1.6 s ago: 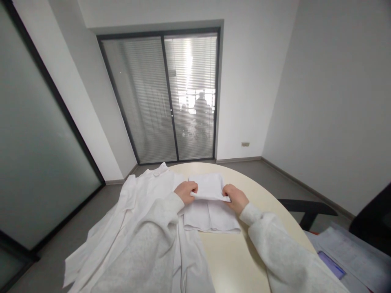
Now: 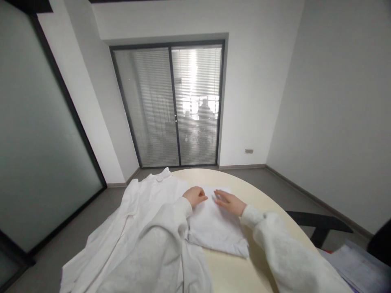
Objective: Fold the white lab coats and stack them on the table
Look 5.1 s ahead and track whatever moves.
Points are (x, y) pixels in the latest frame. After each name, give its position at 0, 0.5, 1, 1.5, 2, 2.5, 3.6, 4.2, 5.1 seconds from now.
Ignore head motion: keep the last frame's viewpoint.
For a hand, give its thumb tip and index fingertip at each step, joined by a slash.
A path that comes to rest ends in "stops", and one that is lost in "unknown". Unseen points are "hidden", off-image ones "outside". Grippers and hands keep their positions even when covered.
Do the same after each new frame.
white lab coat: (215, 221) (212, 217) (214, 217) (215, 212) (210, 210) (211, 206) (212, 208) (210, 211) (211, 213)
left hand: (207, 201)/(205, 199) (203, 200)/(196, 189) (198, 198)/(193, 183) (202, 196)/(197, 189) (197, 194)/(195, 189) unknown
right hand: (215, 204)/(213, 195) (216, 197)/(223, 187) (224, 198)/(227, 186) (227, 194)/(229, 182) (222, 198)/(219, 195) (224, 196)/(222, 190) (230, 197)/(230, 200) (211, 200)/(210, 192) (209, 211)/(204, 196)

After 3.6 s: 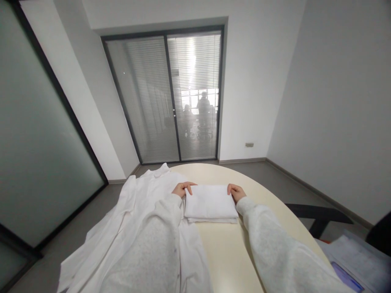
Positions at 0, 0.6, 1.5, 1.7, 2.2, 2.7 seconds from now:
white lab coat: (210, 203) (208, 206) (208, 207) (209, 208) (225, 194) (246, 189)
left hand: (189, 193)/(191, 193) (201, 199)/(205, 193) (209, 203)/(209, 192) (206, 201)/(206, 190) (191, 194)/(192, 186) (192, 194)/(192, 189)
right hand: (228, 191)/(228, 194) (209, 195)/(208, 187) (207, 205)/(202, 191) (206, 211)/(201, 193) (219, 195)/(221, 185) (235, 187)/(241, 181)

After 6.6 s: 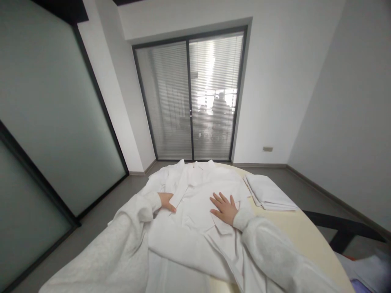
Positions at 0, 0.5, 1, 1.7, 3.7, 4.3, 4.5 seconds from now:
white lab coat: (199, 219) (199, 224) (197, 227) (201, 225) (199, 215) (197, 220) (196, 223)
left hand: (175, 213)/(176, 204) (178, 225)/(178, 213) outside (175, 209)/(175, 202) (173, 174)/(172, 176) (170, 193)/(163, 195) (168, 205)/(161, 206)
right hand: (212, 208)/(211, 197) (212, 213)/(209, 201) (213, 213)/(209, 201) outside (214, 204)/(211, 194) stops

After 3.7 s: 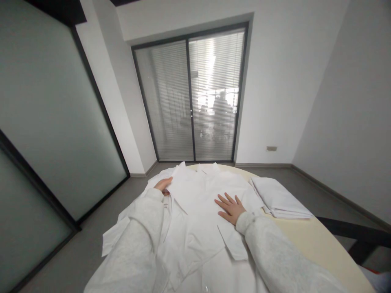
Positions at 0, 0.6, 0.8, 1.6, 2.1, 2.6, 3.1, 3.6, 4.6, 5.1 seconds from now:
white lab coat: (203, 225) (201, 231) (200, 234) (208, 233) (209, 229) (207, 225) (205, 229) (204, 232) (205, 228) (207, 227)
left hand: (174, 180)/(173, 181) (170, 201)/(163, 203) (168, 214)/(161, 216) (188, 221)/(185, 218) (185, 189)/(182, 180) (180, 179)/(181, 178) (182, 184)/(183, 181) (174, 180)/(168, 181) (169, 186)/(170, 183) (165, 182)/(165, 178)
right hand: (219, 213)/(215, 200) (218, 213)/(215, 201) (219, 213)/(215, 201) (236, 209)/(238, 210) (230, 209)/(235, 197) (227, 194)/(231, 186) unknown

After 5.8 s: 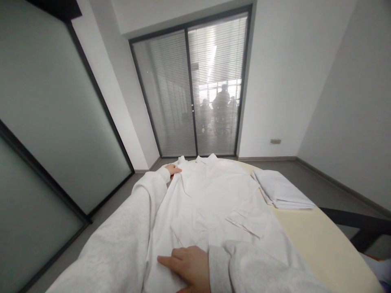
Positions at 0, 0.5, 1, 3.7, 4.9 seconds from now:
white lab coat: (211, 218) (217, 218) (220, 218) (219, 215) (219, 204)
left hand: (182, 171)/(179, 172) (203, 177)/(199, 175) (202, 177)/(199, 178) (213, 190)/(213, 181) unknown
right hand: outside/(158, 259) outside/(156, 261) (187, 225)/(187, 224) (223, 189)/(219, 189) (225, 167)/(227, 166)

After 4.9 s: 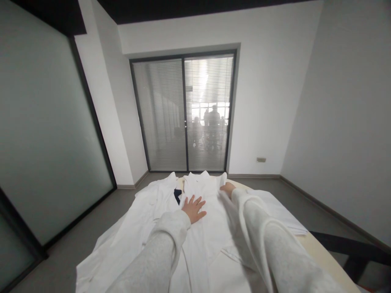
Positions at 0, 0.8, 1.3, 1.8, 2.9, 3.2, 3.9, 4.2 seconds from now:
white lab coat: (211, 230) (202, 231) (210, 235) (208, 237) (214, 247) (212, 249) (208, 248) (206, 250)
right hand: (217, 186)/(219, 185) (201, 196)/(202, 196) (220, 222)/(218, 214) (204, 217)/(202, 210) (245, 254)/(243, 245) (224, 243)/(226, 241) (213, 270)/(219, 265) outside/(219, 285)

